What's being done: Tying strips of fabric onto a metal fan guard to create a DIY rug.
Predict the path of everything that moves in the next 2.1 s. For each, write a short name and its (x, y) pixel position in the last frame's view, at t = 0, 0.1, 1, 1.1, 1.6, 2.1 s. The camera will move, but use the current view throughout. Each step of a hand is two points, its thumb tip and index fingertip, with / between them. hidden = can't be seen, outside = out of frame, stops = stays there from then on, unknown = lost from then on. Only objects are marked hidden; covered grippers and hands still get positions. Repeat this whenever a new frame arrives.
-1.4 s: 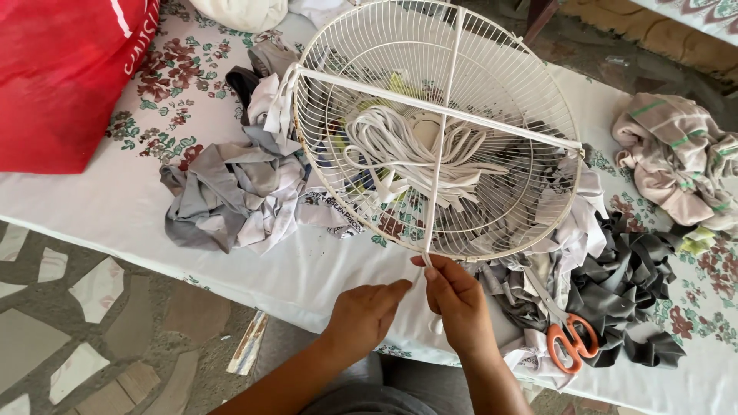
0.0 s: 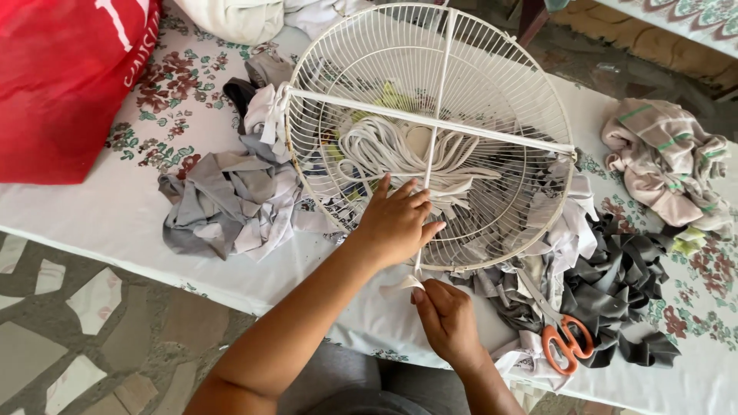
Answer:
left hand: (445, 227)/(428, 200) (442, 224)/(429, 196) (401, 286)/(413, 275) (401, 293)/(414, 276) (396, 268)/(389, 280) (369, 222)/(380, 244)
right hand: (418, 290)/(418, 300) (418, 291)/(419, 300) (420, 282)/(412, 304) (422, 286)/(424, 310) (437, 285)/(434, 278) (428, 273)/(430, 272)

